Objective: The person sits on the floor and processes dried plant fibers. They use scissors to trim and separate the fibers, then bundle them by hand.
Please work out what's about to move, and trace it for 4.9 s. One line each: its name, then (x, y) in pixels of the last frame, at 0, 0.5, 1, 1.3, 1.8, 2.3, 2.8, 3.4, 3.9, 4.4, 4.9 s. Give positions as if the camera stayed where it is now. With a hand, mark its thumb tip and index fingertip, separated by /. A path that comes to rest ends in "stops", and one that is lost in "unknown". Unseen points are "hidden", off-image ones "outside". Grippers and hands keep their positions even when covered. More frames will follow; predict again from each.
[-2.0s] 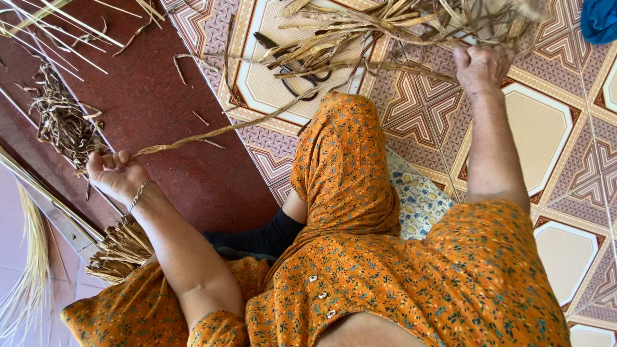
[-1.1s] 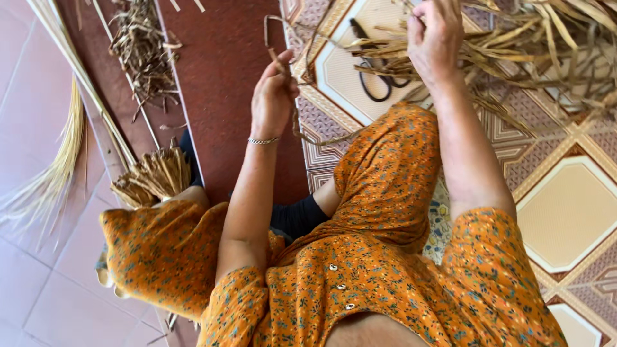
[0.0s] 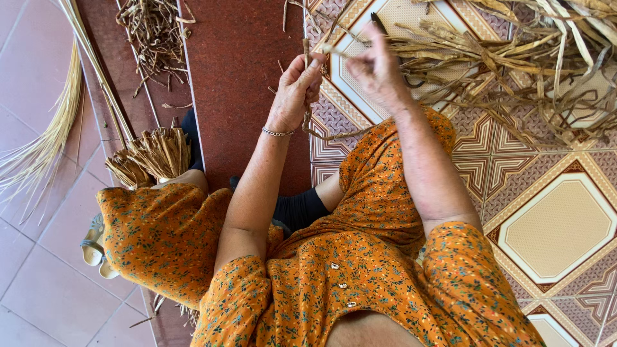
small bundle of dried fiber strips: (308, 67) (308, 63) (314, 79) (314, 78) (332, 61) (319, 64) (320, 66) (294, 67) (323, 63) (323, 59) (333, 65)
left hand: (316, 64)/(325, 63) (306, 54)/(318, 55) (318, 67)/(327, 67) (322, 70)/(328, 70) (337, 64)/(342, 57) (320, 56)/(324, 58) (320, 58)/(327, 63) (311, 52)/(298, 32) (334, 65)/(335, 59) (328, 60)/(332, 57) (346, 74)/(345, 72)
right hand: (351, 56)/(364, 26) (329, 78)/(331, 73) (392, 54)/(395, 32) (386, 41)/(391, 34) (350, 59)/(344, 58) (346, 60)/(339, 63) (360, 44)/(346, 49) (359, 41)/(349, 47) (346, 59)/(338, 51) (352, 49)/(345, 39) (357, 59)/(343, 27)

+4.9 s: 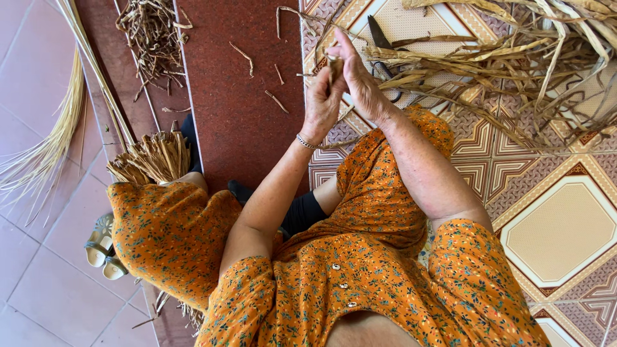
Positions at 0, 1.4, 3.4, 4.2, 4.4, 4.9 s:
small bundle of dried fiber strips: (333, 69) (325, 74) (218, 57) (176, 63) (148, 83) (92, 112)
left hand: (345, 78)/(345, 76) (339, 70)/(349, 62) (244, 41)/(244, 31) (100, 42)/(118, 30) (88, 59)/(79, 51) (0, 98)/(34, 100)
right hand: (356, 64)/(342, 31) (348, 64)/(358, 66) (433, 3)/outside (432, 35)/(425, 35) (417, 75)/(408, 63) (423, 44)/(422, 50)

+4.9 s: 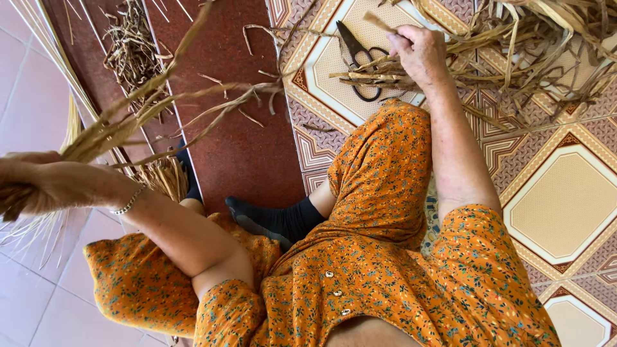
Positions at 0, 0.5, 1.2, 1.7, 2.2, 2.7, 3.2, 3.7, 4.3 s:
small bundle of dried fiber strips: (77, 154) (267, 77) (135, 108) (171, 91) (278, 90) (295, 90) (299, 84) (312, 89) (221, 88)
large pile of loose dried fiber strips: (530, 46) (530, 46) (535, 61) (517, 44) (517, 44) (517, 44) (517, 44) (517, 44) (552, 46)
left hand: outside/(19, 153) (288, 65)/(291, 57) (84, 83)/(93, 77) (179, 67)/(173, 62) (298, 72)/(303, 64) (316, 76)/(323, 79) (300, 65)/(315, 60) (323, 76)/(328, 58) (170, 68)/(190, 75)
right hand: (389, 36)/(390, 42) (308, 73)/(307, 74) (444, 53)/(453, 33) (379, 58)/(383, 56) (326, 70)/(329, 67) (314, 70)/(313, 68) (321, 76)/(328, 73) (326, 76)/(325, 75) (474, 68)/(478, 53)

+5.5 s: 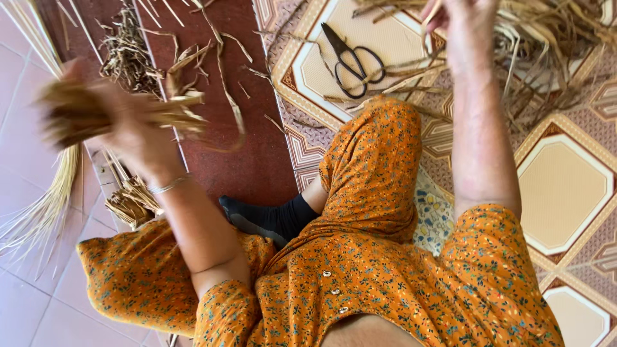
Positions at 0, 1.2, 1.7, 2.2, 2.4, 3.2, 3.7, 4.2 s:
small bundle of dried fiber strips: (116, 114) (199, 72) (220, 37) (160, 88) (171, 113) (221, 154) (205, 155) (199, 152)
left hand: (106, 99)/(100, 96) (171, 38)/(197, 43) outside/(127, 10) outside (3, 152)/(25, 142) (230, 152)/(175, 124) (226, 135)/(231, 131) (189, 130)/(205, 138)

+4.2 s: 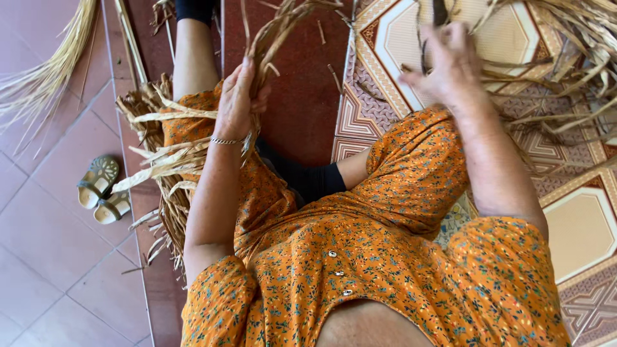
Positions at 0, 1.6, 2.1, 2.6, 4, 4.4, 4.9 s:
black metal scissors: (441, 19) (441, 19) (431, 39) (311, 125) (304, 70) (340, 69) (325, 77)
small bundle of dried fiber strips: (249, 87) (247, 76) (247, 89) (240, 87) (275, 86) (253, 81) (265, 88)
large pile of loose dried fiber strips: (578, 48) outside (532, 14) stops
left hand: (247, 59)/(259, 74) (263, 70)/(261, 67) (260, 74)/(258, 71) (256, 76)/(250, 65) (283, 89)/(281, 75) (256, 80)/(269, 78) (264, 88)/(278, 75)
right hand: (413, 78)/(427, 37) (516, 19)/(531, 14) (439, 66)/(455, 40) (369, 142)/(317, 118) (301, 90)/(307, 38) (351, 82)/(338, 49) (329, 89)/(316, 61)

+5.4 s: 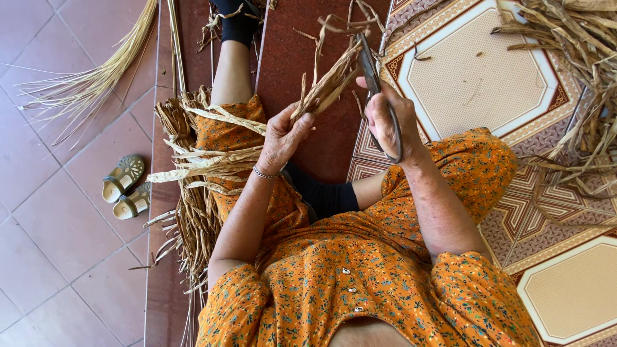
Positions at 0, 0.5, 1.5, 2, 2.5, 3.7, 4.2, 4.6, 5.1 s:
black metal scissors: (377, 94) (385, 110) (385, 106) (366, 114) (364, 118) (366, 135) (362, 118) stops
small bundle of dried fiber strips: (303, 108) (280, 108) (278, 112) (282, 114) (284, 114) (283, 112) (278, 111) (283, 114) (282, 109)
left hand: (309, 116)/(313, 102) (294, 110)/(300, 100) (295, 119)/(288, 104) (298, 122)/(297, 105) (301, 116)/(301, 110) (299, 112)/(301, 112) (297, 110)/(299, 109) (299, 113)/(303, 113) (297, 106)/(298, 107)
right hand: (379, 98)/(361, 81) (384, 127)/(373, 93) (384, 117)/(370, 94) (365, 124)/(347, 103) (353, 133)/(351, 99) (349, 134)/(347, 106) (356, 126)/(348, 103) (362, 122)/(346, 102) (359, 128)/(352, 100)

